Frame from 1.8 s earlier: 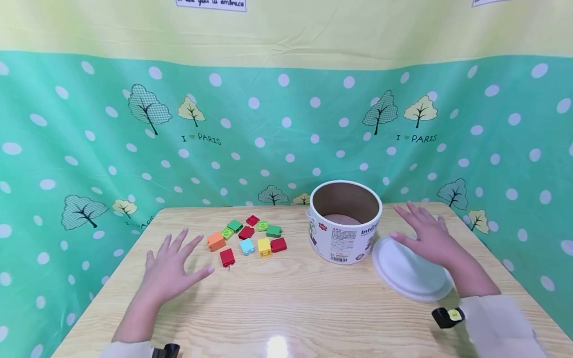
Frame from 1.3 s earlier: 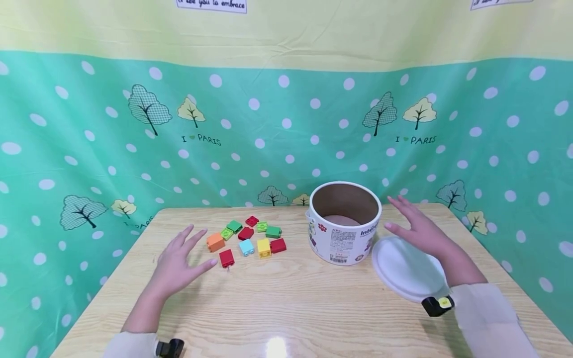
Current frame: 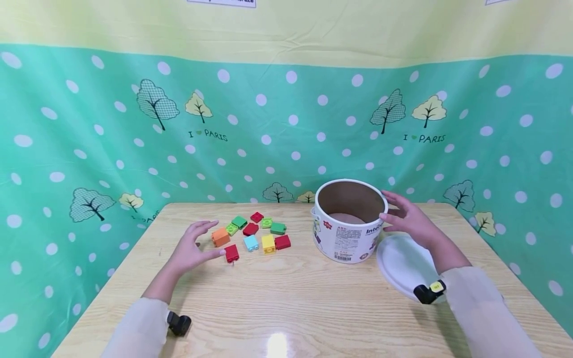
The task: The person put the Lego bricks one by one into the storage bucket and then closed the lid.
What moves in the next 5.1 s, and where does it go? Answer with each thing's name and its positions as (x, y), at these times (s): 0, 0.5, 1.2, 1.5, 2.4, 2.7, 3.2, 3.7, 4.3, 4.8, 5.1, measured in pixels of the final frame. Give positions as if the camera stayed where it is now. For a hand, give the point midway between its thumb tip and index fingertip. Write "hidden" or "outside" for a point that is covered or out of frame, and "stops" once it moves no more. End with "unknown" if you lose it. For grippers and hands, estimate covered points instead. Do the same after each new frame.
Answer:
orange Lego brick: (220, 237) (220, 237) (220, 236) (220, 237) (226, 229) (235, 223) (251, 216) (263, 208) (282, 201) (297, 196) (306, 193)
left hand: (216, 237) (215, 234) (215, 237) (215, 237) (221, 230) (230, 226) (245, 218) (258, 209) (278, 202) (294, 196) (302, 193)

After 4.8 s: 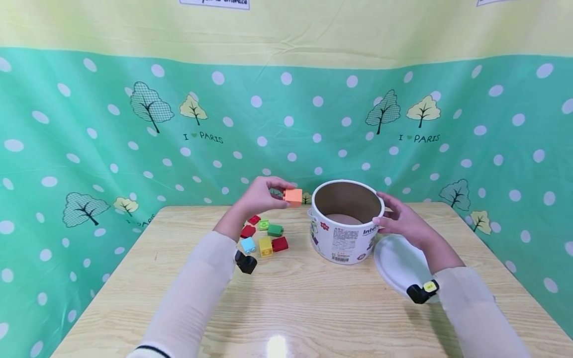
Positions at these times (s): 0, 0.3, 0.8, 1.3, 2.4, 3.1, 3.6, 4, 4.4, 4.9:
orange Lego brick: (294, 197) (302, 194) (314, 187) (327, 190) (357, 222) stops
left hand: (290, 197) (298, 194) (310, 187) (323, 190) (331, 190) (326, 194) (314, 197) (304, 202) (294, 204) (280, 214)

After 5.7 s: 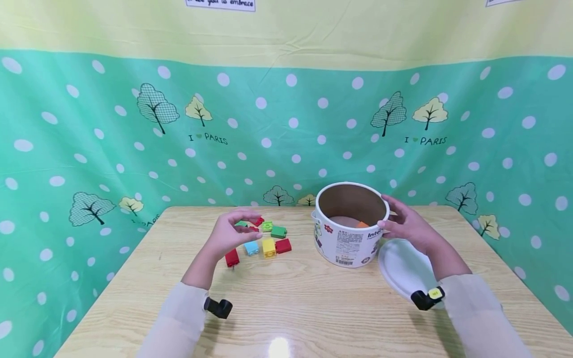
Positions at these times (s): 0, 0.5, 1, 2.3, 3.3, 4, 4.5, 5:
red Lego brick: (232, 259) (232, 259) (232, 259) (232, 259) (231, 253) (239, 246) (248, 241) (258, 241)
left hand: (257, 226) (246, 236) (232, 244) (224, 256) (226, 255) (233, 249) (243, 243) (254, 244)

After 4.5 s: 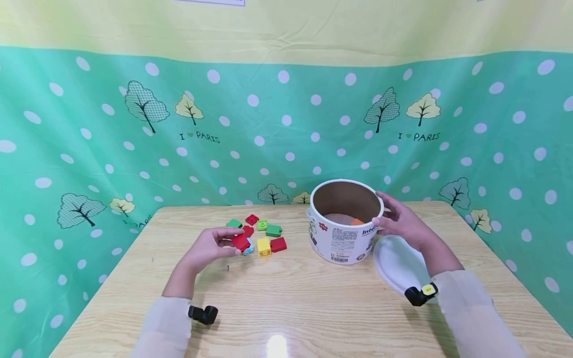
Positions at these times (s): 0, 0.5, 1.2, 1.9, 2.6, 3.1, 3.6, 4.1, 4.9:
red Lego brick: (241, 243) (251, 242) (265, 230) (284, 216) (306, 201) (329, 192) (335, 185) (338, 188) hidden
left hand: (237, 243) (248, 244) (263, 232) (281, 216) (305, 200) (328, 192) (335, 184) (338, 188) (334, 191)

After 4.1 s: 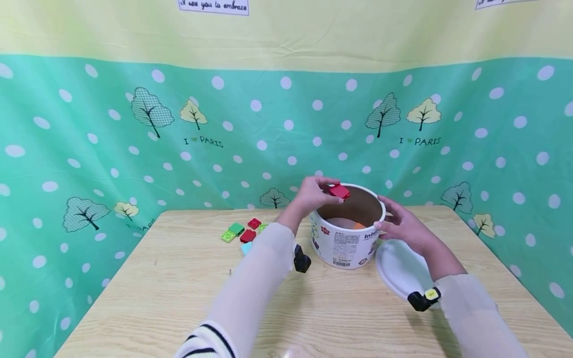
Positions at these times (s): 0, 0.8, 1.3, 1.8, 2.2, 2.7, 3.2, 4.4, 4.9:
left hand: (339, 191) (336, 194) (320, 206) unknown

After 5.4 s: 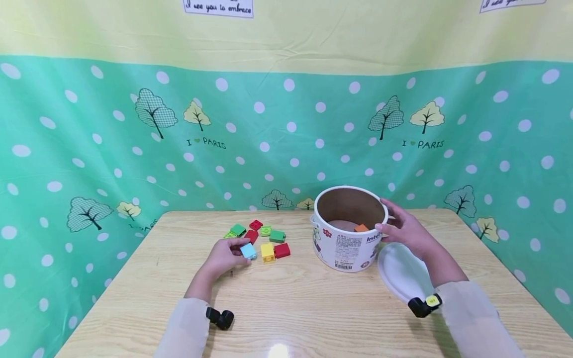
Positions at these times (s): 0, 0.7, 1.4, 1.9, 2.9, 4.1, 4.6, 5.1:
light blue Lego brick: (248, 251) (256, 247) (269, 238) (277, 235) (300, 216) (334, 199) stops
left hand: (246, 253) (255, 249) (266, 241) (275, 236) (299, 218) (334, 201) (340, 199) (338, 198)

